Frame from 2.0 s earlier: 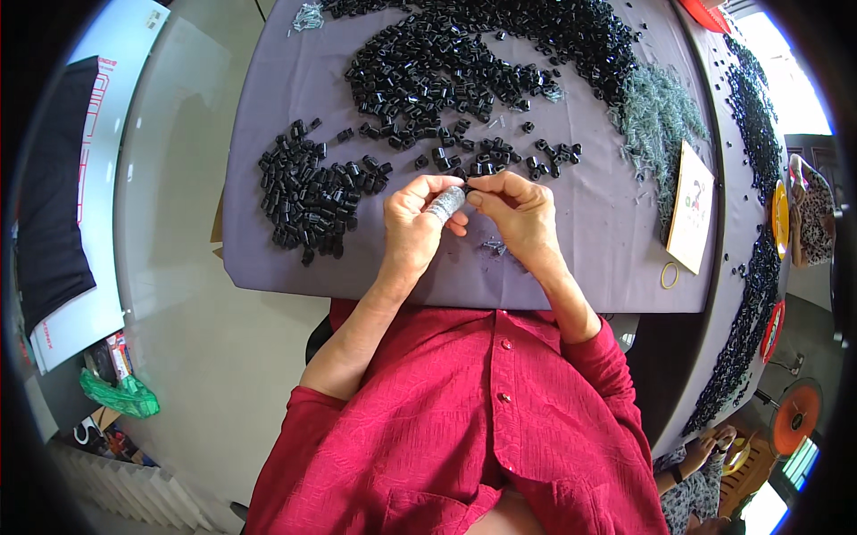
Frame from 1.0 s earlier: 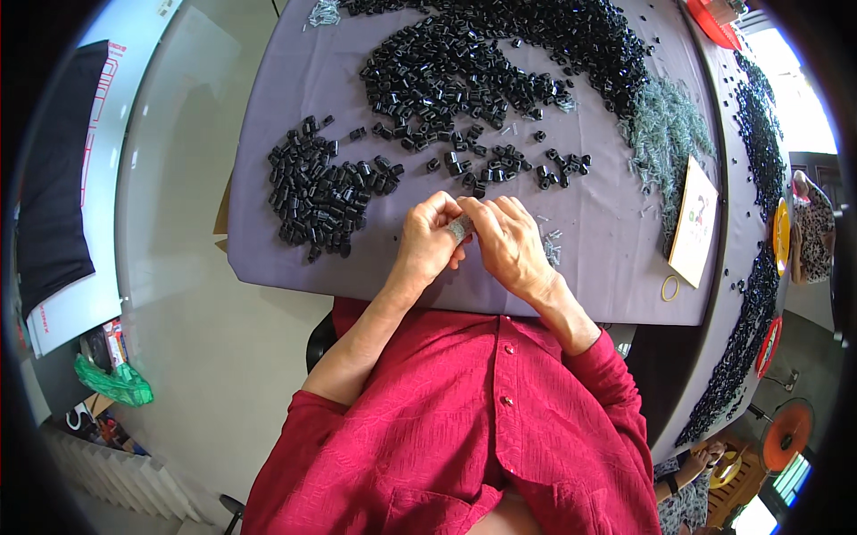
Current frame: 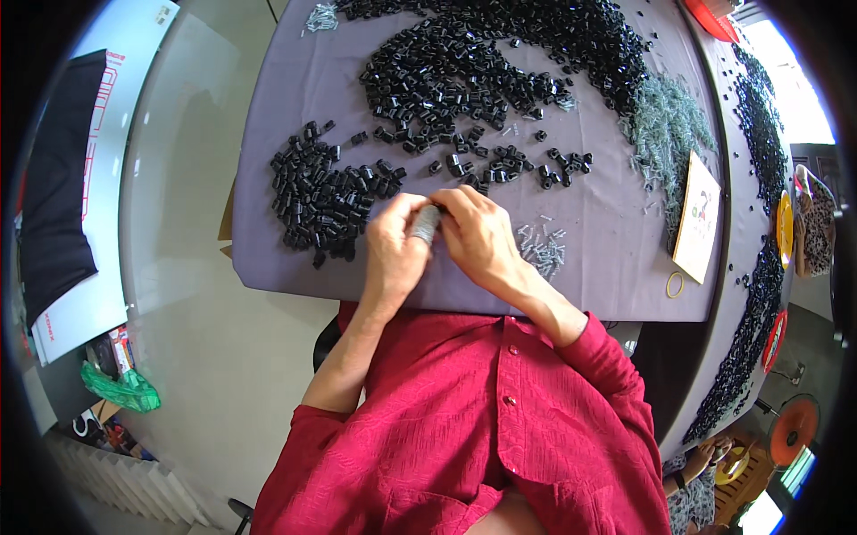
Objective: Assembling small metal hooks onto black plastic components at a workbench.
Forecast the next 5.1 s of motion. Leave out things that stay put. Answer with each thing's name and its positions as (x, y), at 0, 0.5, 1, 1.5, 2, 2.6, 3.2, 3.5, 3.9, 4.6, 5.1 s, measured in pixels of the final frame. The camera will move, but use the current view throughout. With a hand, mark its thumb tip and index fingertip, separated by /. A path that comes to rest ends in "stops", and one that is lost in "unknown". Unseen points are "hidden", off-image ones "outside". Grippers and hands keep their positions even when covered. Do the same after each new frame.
pile of assembled black plastic clips: (327, 195) (327, 195) (327, 195) (327, 195) (327, 195) (315, 187) (264, 177) (238, 184) hidden hidden hidden
small black plastic clip: (441, 211) (370, 159) hidden hidden hidden hidden hidden hidden hidden hidden hidden
left hand: (431, 210)/(434, 208) (350, 143)/(357, 124) (371, 149)/(374, 138) (371, 159)/(368, 144) (415, 114)/(414, 87) (362, 224)/(296, 188) (304, 194)/(243, 171) (260, 185)/(220, 171) (235, 183)/(213, 166) (239, 152)/(233, 136) (225, 149)/(213, 147)
right hand: (445, 216)/(437, 201) (382, 184)/(384, 174) (436, 198)/(427, 180) (475, 180)/(463, 162) (441, 150)/(441, 134) (349, 195)/(347, 144) (264, 164)/(266, 126) (226, 162)/(231, 140) (204, 144)/(211, 127) (280, 183)/(271, 166) (390, 223)/(379, 213)

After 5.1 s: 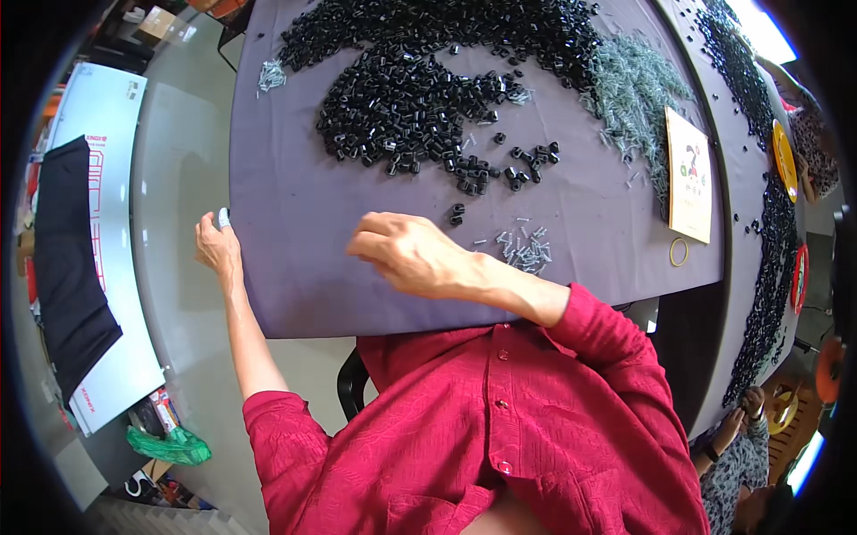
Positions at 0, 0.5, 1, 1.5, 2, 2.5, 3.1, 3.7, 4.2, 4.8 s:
heap of loose black plastic parts: (402, 110) (402, 110) (398, 111) (399, 118) (399, 118) (400, 118) (407, 131) (407, 151) (428, 138) (428, 138)
left hand: (222, 213)/(210, 214) (355, 168)/(352, 144) (435, 173)/(432, 150) (393, 193)/(392, 176) (389, 194)/(388, 178) (428, 210)/(422, 168) (374, 212)/(381, 190) (389, 204)/(394, 181) (392, 193)/(398, 180) (447, 234)/(454, 221)
right hand: (374, 259)/(362, 252) (506, 117)/(504, 94) (449, 142)/(442, 111) (472, 68)/(467, 40) (463, 69)/(464, 48) (436, 160)/(426, 129) (410, 223)/(390, 181) (459, 193)/(445, 149) (554, 191)/(549, 178) (530, 222)/(530, 216)

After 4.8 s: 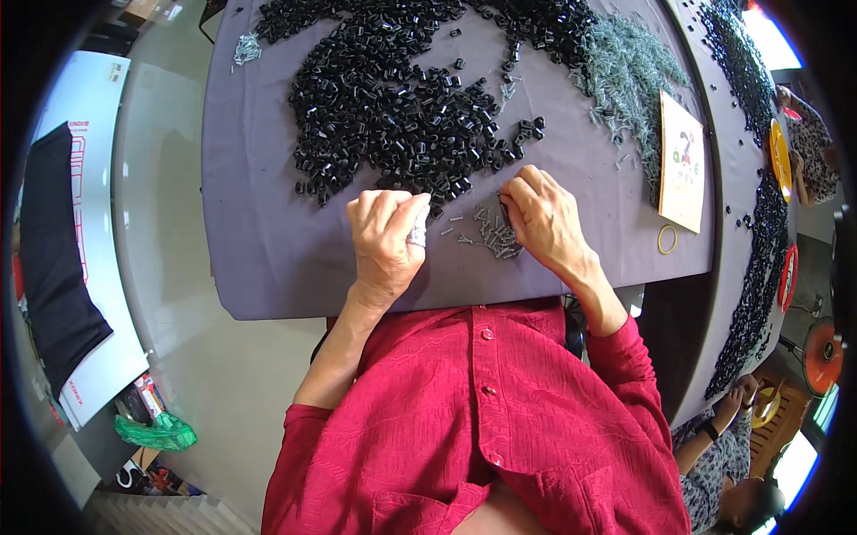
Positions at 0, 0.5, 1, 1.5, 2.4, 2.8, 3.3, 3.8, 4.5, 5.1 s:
small black plastic part: hidden hidden hidden hidden hidden hidden hidden hidden (458, 194) (454, 215)
small metal pin: hidden hidden hidden hidden hidden hidden hidden (501, 161) (463, 199) (459, 216)
left hand: (418, 210)/(426, 197) (425, 207)/(436, 192) (422, 184)/(439, 157) (392, 189)/(404, 172) (432, 153)/(438, 143) (452, 126)/(450, 122) (447, 135)/(456, 129) (460, 135)/(462, 130) (445, 195)/(452, 185) (444, 213)/(446, 206)
right hand: (509, 199)/(508, 193) (522, 197)/(523, 189) (513, 173)/(505, 161) (478, 161)/(463, 151) (511, 166)/(503, 151) (512, 167)/(505, 150) (511, 168)/(503, 153) (512, 167)/(507, 157) (476, 205)/(469, 194) (465, 215)/(463, 207)

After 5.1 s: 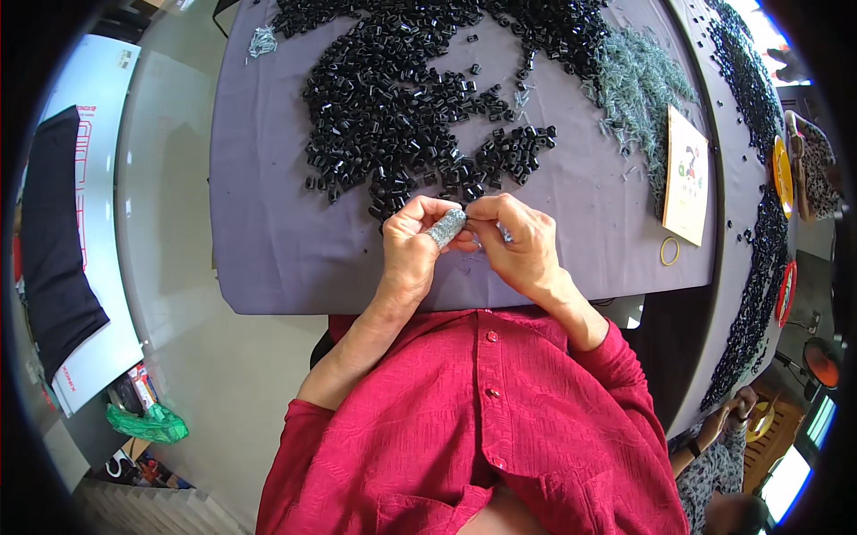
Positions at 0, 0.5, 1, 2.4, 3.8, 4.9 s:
small black plastic part: (463, 218) (438, 206) (424, 206) (469, 189) (447, 247) (427, 262)
small black plastic part: hidden hidden hidden (484, 193) (451, 248) hidden
small metal pin: (469, 219) (444, 203) (428, 200) (475, 188) hidden hidden
left hand: (453, 215)/(456, 209) (426, 206)/(433, 193) (406, 205)/(413, 192) (456, 190)/(463, 176) (436, 246)/(440, 228) (422, 254)/(423, 256)
right hand: (475, 219)/(474, 211) (501, 173)/(497, 163) (506, 165)/(499, 161) (490, 197)/(478, 185) (450, 250)/(441, 234) (428, 271)/(417, 242)

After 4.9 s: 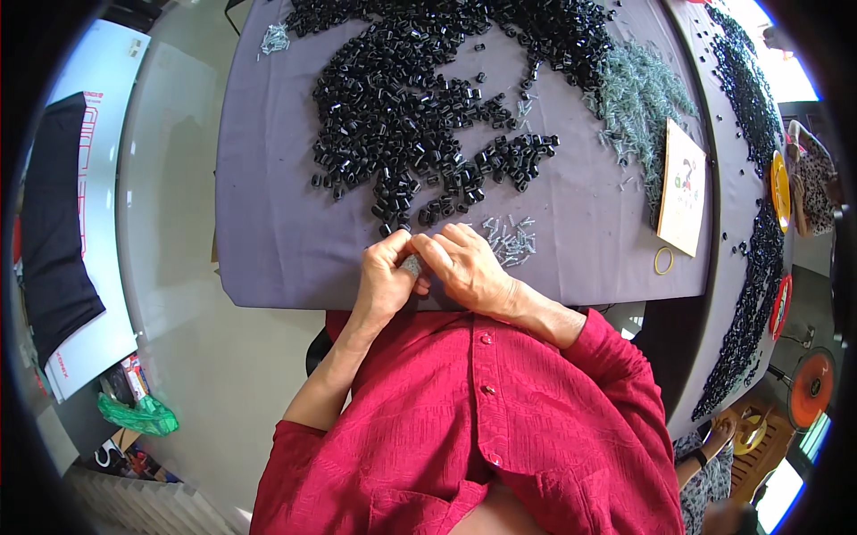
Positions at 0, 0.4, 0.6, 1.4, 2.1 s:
small black plastic part: (427, 262) (421, 267) (408, 260) (359, 236) (359, 236)
left hand: (422, 255)/(423, 257) (430, 259)/(434, 251) (405, 255)/(406, 244) (453, 194)/(458, 184) (442, 187)/(456, 164)
right hand: (428, 271)/(417, 242) (456, 254)/(443, 232) (498, 223)/(489, 216) (489, 226)/(484, 221) (483, 205)/(478, 198)

